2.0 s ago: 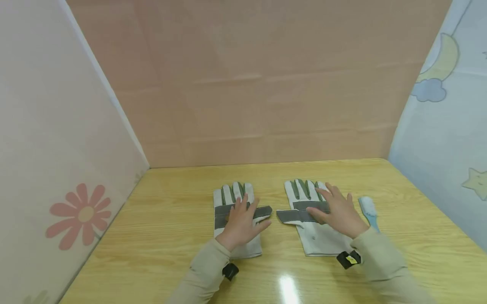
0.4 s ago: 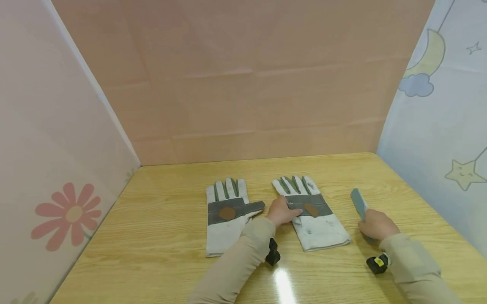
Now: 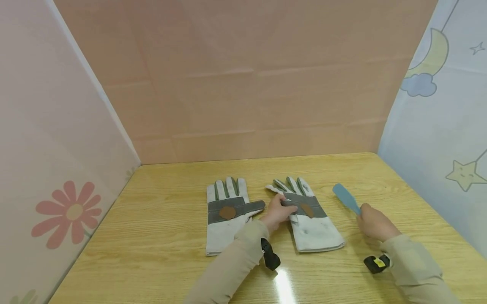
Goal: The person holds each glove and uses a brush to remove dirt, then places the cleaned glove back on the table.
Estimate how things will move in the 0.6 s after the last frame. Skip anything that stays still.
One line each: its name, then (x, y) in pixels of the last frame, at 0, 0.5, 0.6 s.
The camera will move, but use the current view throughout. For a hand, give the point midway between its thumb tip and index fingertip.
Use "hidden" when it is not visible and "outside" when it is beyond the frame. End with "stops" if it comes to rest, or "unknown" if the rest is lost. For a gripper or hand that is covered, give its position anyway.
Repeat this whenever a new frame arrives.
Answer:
white and gray work glove: (309, 215) (298, 208) (296, 207)
light blue cleaning brush: (355, 207) (326, 190) (319, 188)
left hand: (297, 206) (282, 193) (278, 193)
right hand: (367, 218) (336, 202) (329, 202)

